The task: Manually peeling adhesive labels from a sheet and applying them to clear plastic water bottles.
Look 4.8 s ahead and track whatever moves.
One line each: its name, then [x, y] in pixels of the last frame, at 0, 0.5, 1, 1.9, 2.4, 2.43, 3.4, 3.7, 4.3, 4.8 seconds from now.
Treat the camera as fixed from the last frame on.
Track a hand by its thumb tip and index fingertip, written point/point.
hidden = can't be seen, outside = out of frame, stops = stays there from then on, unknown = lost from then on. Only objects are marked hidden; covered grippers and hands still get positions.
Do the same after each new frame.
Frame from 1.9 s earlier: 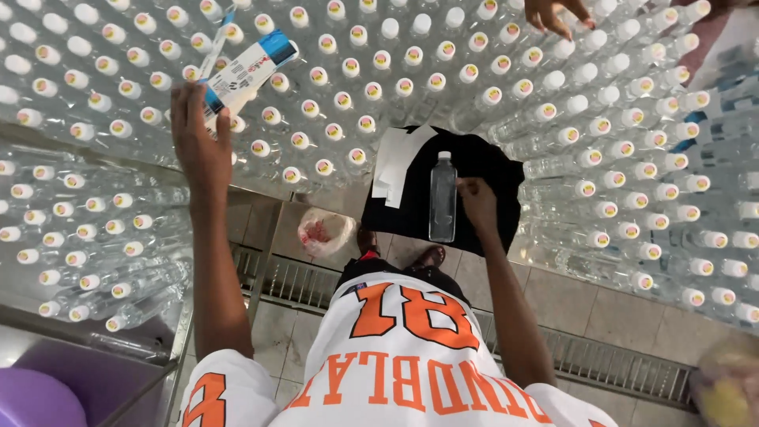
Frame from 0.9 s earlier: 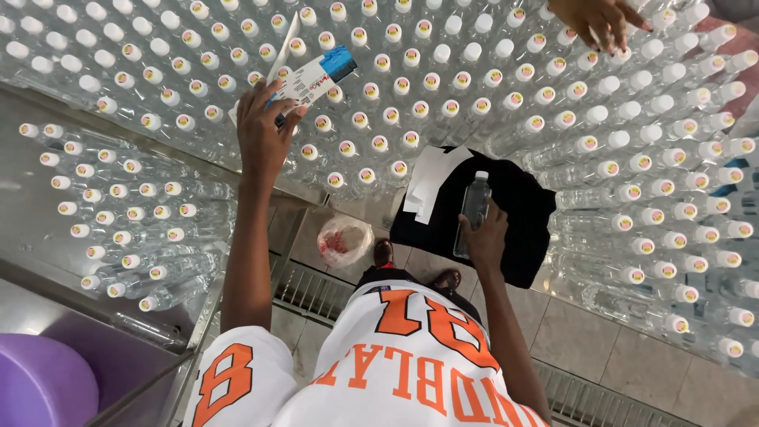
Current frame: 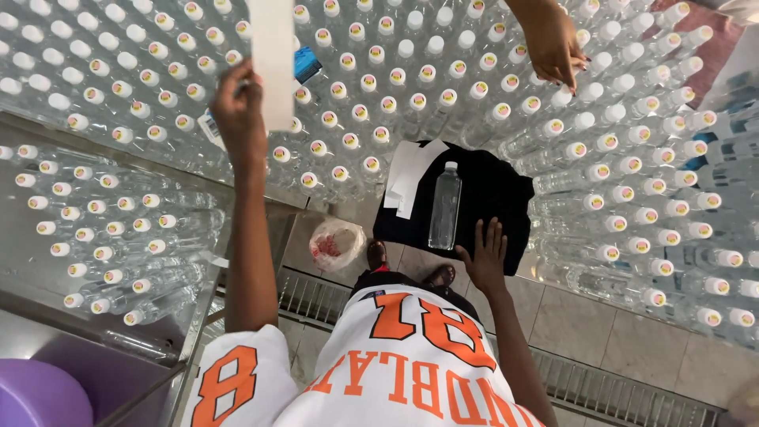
blue and white adhesive label: [273, 62] [511, 217] [527, 225] [541, 240] [503, 231] [500, 233] [500, 242] [495, 231] [529, 262] [502, 242]
white label backing strip: hidden hidden hidden hidden hidden hidden hidden [463, 214] [448, 163] [414, 174]
left hand: [258, 76]/[254, 62] [496, 226]/[493, 210] [514, 221]/[515, 213] [535, 242]/[533, 238] [496, 199]/[496, 195] [501, 202]/[502, 198] [503, 233]/[514, 225] [452, 195]/[460, 197] [452, 194]/[461, 189] [443, 226]/[443, 210]
right hand: [457, 247]/[480, 219] [521, 202]/[537, 187] [514, 228]/[544, 198] [549, 236]/[548, 231] [565, 251]/[559, 242] [570, 247]/[565, 238] [503, 241]/[501, 236] [520, 242]/[515, 238] [561, 267]/[557, 263] [531, 247]/[527, 243]

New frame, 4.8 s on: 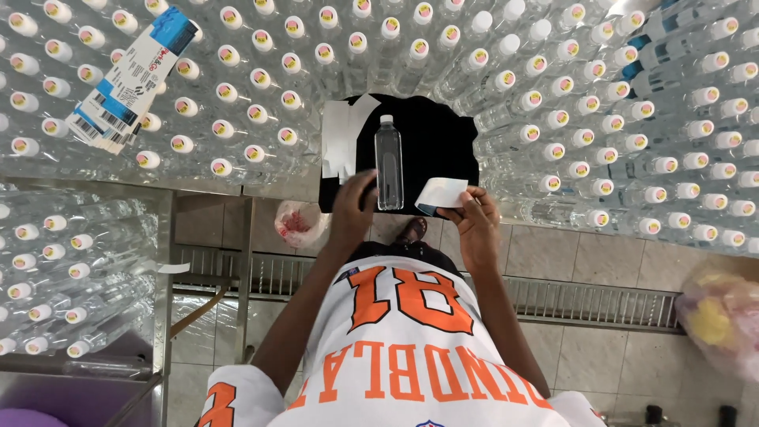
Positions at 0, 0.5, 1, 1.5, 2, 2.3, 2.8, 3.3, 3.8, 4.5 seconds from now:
clear plastic water bottle: [389, 165] [389, 165] [389, 165] [389, 165] [389, 165] [389, 165] [389, 165] [389, 165] [389, 165] [380, 152]
blue and white adhesive label: [441, 195] [402, 167] [395, 173] [395, 218] [415, 189] [399, 190] [391, 188] [391, 190] [390, 189] [391, 173]
left hand: [379, 189]/[376, 171] [395, 174]/[381, 158] [380, 176]/[371, 163] [398, 214]/[394, 166] [407, 207]/[408, 200] [380, 191]/[375, 198] [370, 192]/[365, 194] [371, 193]/[367, 196] [378, 190]/[371, 195] [378, 184]/[374, 183]
right hand: [469, 195]/[465, 191] [458, 181]/[451, 168] [452, 198]/[444, 190] [406, 205]/[410, 197] [426, 193]/[422, 194] [410, 189]/[411, 195] [399, 187]/[404, 193] [400, 189]/[405, 194] [398, 188]/[402, 192] [398, 190]/[428, 167]

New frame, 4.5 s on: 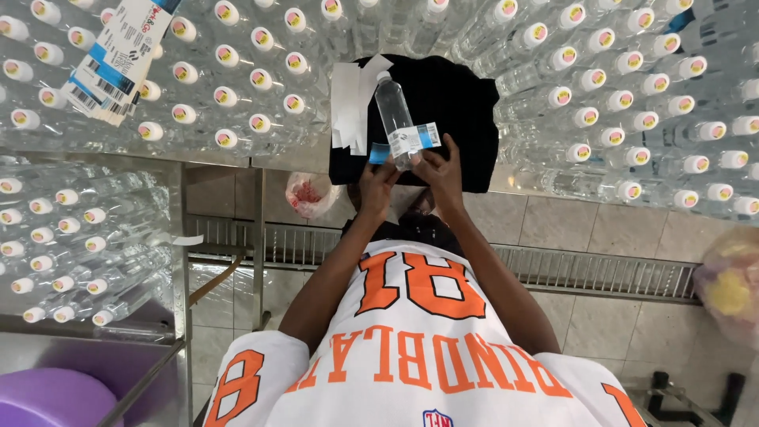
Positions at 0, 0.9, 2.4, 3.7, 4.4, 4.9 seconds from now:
clear plastic water bottle: [397, 119] [414, 151] outside outside hidden hidden
clear plastic water bottle: hidden hidden hidden hidden [723, 137] [499, 154]
blue and white adhesive label: [407, 141] [438, 157] [567, 202] hidden hidden hidden
left hand: [393, 153]/[388, 152] [399, 118]/[382, 115] [558, 203]/[582, 172] [449, 204]/[443, 184] [412, 192]/[408, 174] [247, 131]/[250, 113]
right hand: [414, 160]/[447, 134] [455, 179]/[489, 147] [614, 225]/[647, 204] [678, 104]/[702, 70] [725, 103]/[737, 92] [532, 110]/[533, 126]

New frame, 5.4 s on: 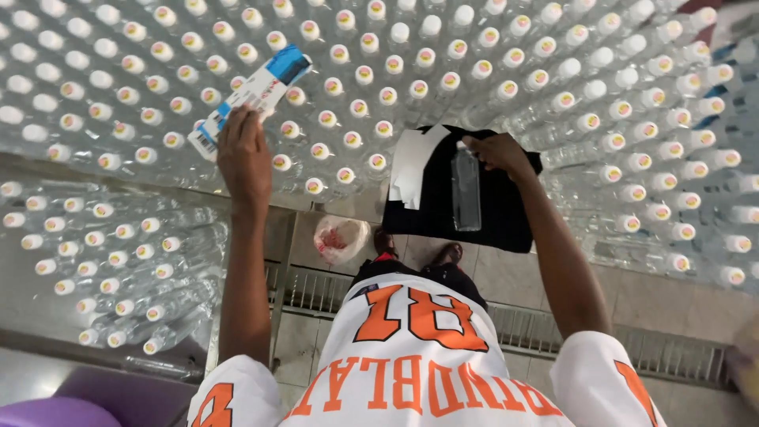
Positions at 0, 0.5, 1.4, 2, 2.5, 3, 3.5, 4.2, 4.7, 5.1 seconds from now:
blue and white adhesive label: [255, 97] [290, 104] [538, 203] [560, 207] [554, 207] [571, 214] [583, 213] [564, 225] [551, 226] [552, 242]
left hand: [258, 124]/[257, 114] [263, 132]/[263, 125] [521, 188]/[513, 178] [545, 195]/[545, 186] [548, 205]/[542, 193] [556, 241]/[547, 212] [557, 217]/[550, 207] [547, 212]/[545, 205] [545, 220]/[542, 214] [537, 224]/[535, 220]
right hand: [464, 140]/[476, 155] [485, 179]/[520, 172] [547, 191]/[551, 171] [551, 208]/[559, 190] [549, 213]/[562, 194] [623, 200]/[627, 195] [551, 225]/[564, 206] [555, 226]/[566, 205] [544, 232]/[551, 210] [543, 235]/[559, 210]

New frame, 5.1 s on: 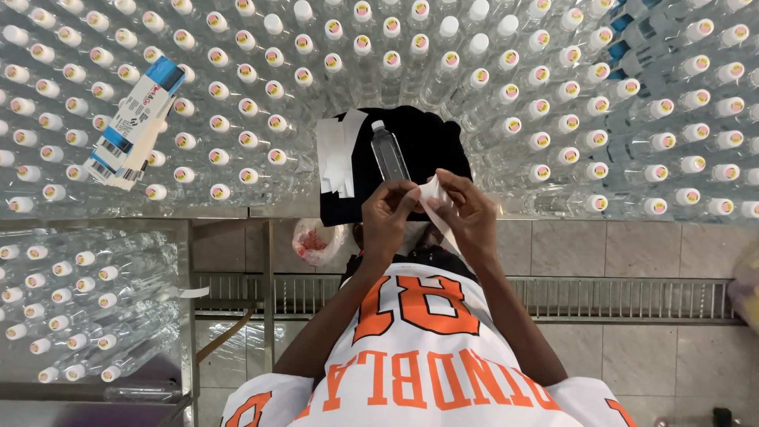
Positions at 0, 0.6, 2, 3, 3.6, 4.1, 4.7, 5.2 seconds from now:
blue and white adhesive label: [436, 205] [430, 213] [446, 185] [419, 165] [438, 156] [460, 170] [435, 181] [445, 163]
left hand: [418, 189]/[418, 186] [423, 192]/[423, 185] [444, 189]/[444, 184] [449, 181]/[451, 172] [456, 190]/[457, 178] [439, 175]/[440, 171] [430, 160]/[436, 145] [429, 191]/[427, 164]
right hand: [426, 200]/[437, 171] [419, 204]/[427, 182] [449, 183]/[444, 169] [455, 179]/[452, 170] [463, 183]/[463, 176] [474, 183]/[470, 183] [485, 167]/[485, 160] [465, 166]/[460, 166]

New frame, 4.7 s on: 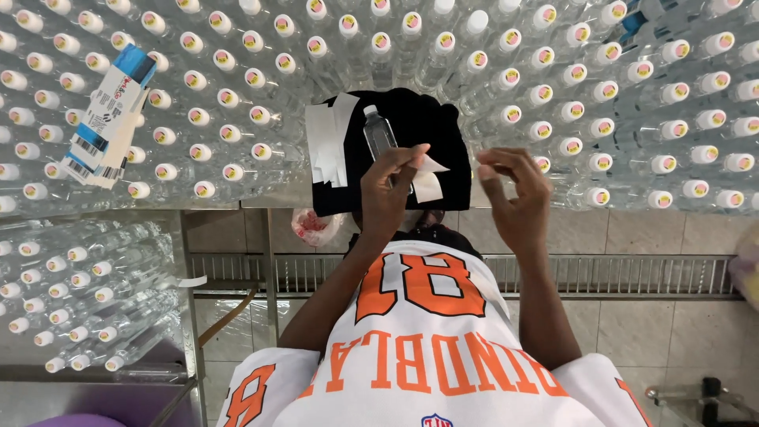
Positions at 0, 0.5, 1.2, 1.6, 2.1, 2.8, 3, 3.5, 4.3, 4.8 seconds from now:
clear plastic water bottle: [379, 135] [379, 135] [379, 135] [379, 135] [379, 135] [376, 150] [393, 145] [395, 141] [414, 143] [414, 143]
blue and white adhesive label: [427, 180] [438, 161] [431, 166] [464, 207] [456, 199] [341, 206] [324, 203] [324, 195] [350, 178] [357, 167]
white label backing strip: hidden [425, 175] [384, 162] [274, 111] [325, 139] stops
left hand: [422, 158]/[427, 142] [420, 191]/[420, 161] [363, 152]/[371, 147] [258, 164]/[270, 156] [361, 169]/[352, 152] [334, 204]/[334, 202] [318, 204]/[319, 204] [317, 195]/[319, 194] [331, 169]/[340, 172] [347, 166]/[350, 175]
right hand: [480, 165]/[481, 157] [459, 164]/[455, 162] [461, 173]/[456, 171] [512, 203]/[506, 200] [487, 198]/[481, 192] [362, 168]/[395, 128] [403, 157]/[443, 126] [382, 161]/[415, 140] [413, 211]/[439, 173] [407, 212]/[408, 196]

